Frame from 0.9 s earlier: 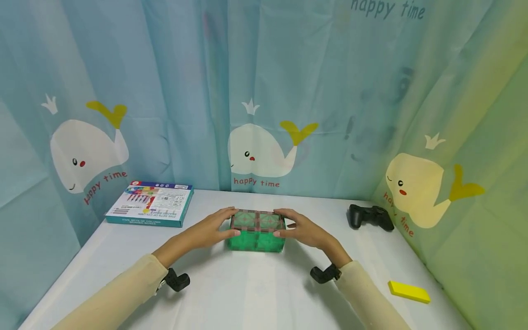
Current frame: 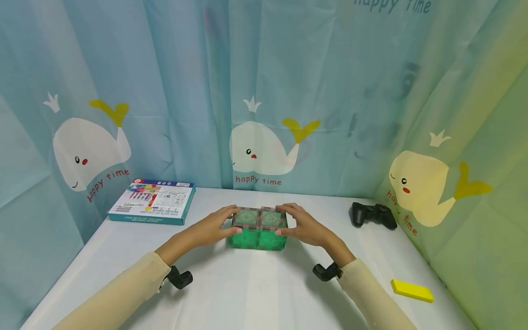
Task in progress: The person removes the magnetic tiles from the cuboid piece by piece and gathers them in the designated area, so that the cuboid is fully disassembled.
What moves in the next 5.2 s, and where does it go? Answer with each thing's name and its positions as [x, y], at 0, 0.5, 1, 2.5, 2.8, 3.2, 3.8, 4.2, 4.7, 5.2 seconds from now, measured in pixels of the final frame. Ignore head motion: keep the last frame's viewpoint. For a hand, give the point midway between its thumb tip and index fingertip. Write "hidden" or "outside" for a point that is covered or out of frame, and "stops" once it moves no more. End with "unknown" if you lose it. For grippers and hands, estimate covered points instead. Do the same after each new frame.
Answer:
pink square magnetic tile: [273, 219] [277, 218] [315, 210] [336, 229] [340, 232] stops
green square magnetic tile: [285, 231] [285, 231] [285, 231] [285, 231] [285, 231] [286, 230] [292, 235] [305, 217] [311, 224] [311, 227]
right hand: [285, 219] [290, 216] [327, 212] [349, 231] [319, 221] [292, 219] [306, 229] [319, 211] [325, 218] [325, 223]

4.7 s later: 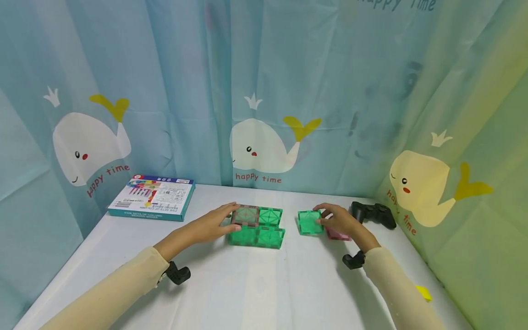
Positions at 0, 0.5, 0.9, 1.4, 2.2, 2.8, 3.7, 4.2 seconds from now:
green square magnetic tile: [271, 237] [271, 237] [271, 237] [271, 237] [266, 237] [288, 218] [289, 224] [286, 223]
right hand: [325, 217] [325, 222] [324, 224] [308, 214] [279, 235] [302, 217] [301, 215] [295, 215]

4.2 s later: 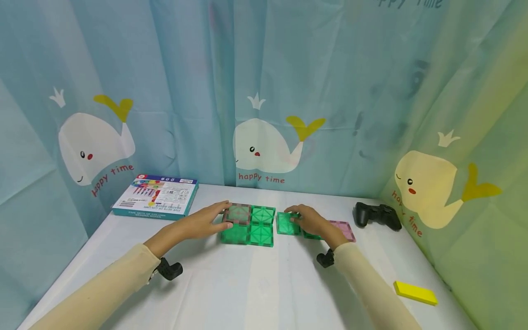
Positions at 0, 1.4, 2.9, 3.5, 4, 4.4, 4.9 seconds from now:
green square magnetic tile: [262, 215] [260, 217] [311, 213] [354, 257] [351, 263] stops
right hand: [298, 216] [274, 213] [328, 206] [364, 245] [359, 253] [356, 251] [302, 240]

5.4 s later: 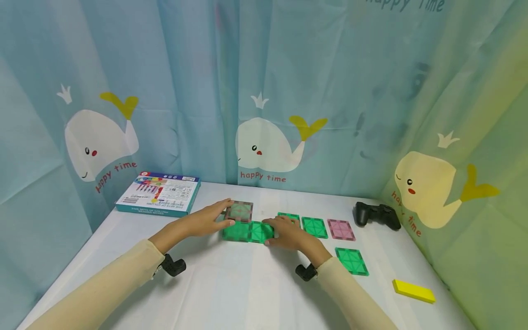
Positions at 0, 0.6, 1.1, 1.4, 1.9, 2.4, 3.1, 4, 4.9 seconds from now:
green square magnetic tile: [262, 232] [263, 231] [262, 232] [269, 231] [307, 235] [324, 252] [320, 258] stops
right hand: [274, 233] [274, 231] [273, 227] [283, 224] [320, 227] [336, 241] [329, 250] [295, 225] [257, 204]

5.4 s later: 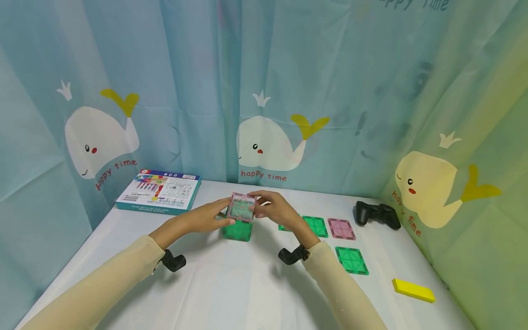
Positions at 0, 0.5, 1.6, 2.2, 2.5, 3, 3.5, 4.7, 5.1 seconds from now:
pink square magnetic tile: [242, 207] [269, 202] [290, 244] [290, 246] [284, 248] stops
green square magnetic tile: [238, 231] [238, 231] [238, 231] [238, 231] [238, 231] [238, 231] [236, 228] [249, 234] [296, 243]
right hand: [259, 202] [286, 196] [305, 238] [303, 242] [299, 238] [259, 226] [248, 226] [262, 229] [311, 237]

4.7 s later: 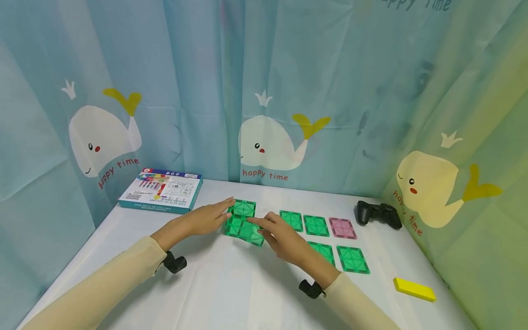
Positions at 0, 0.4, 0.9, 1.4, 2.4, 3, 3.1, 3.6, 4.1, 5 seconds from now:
green square magnetic tile: [252, 233] [299, 242] [364, 290] [369, 302] stops
green square magnetic tile: [243, 209] [243, 209] [243, 209] [243, 209] [243, 209] [243, 209] [243, 209] [242, 209] [243, 209] [272, 199]
right hand: [264, 228] [313, 236] [376, 274] [377, 287] [334, 249] [261, 208] [258, 207] [256, 206] [256, 207] [286, 195]

